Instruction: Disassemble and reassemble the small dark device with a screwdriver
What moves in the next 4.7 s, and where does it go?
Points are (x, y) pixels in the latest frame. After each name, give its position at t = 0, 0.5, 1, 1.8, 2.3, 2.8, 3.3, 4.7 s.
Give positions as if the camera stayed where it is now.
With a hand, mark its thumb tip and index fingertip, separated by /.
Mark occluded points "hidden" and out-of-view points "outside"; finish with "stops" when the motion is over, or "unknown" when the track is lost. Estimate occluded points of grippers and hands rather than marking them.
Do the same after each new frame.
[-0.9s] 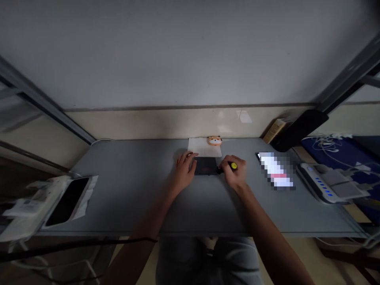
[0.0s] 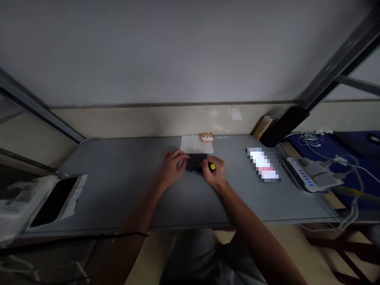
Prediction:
small dark cover strip of the device: hidden hidden hidden (182, 166) (183, 168) (184, 173) (186, 173) (185, 147)
left hand: (184, 158)/(189, 159) (183, 158)/(188, 159) (183, 167)/(192, 162) (183, 168)/(192, 162) (184, 168)/(192, 162) (188, 177)/(194, 172) (192, 179)/(194, 175) (189, 146)/(189, 148)
right hand: (202, 160)/(202, 170) (201, 161)/(201, 172) (201, 161)/(201, 171) (203, 160)/(201, 171) (202, 162)/(201, 172) (212, 157)/(209, 168) (213, 156)/(209, 165) unknown

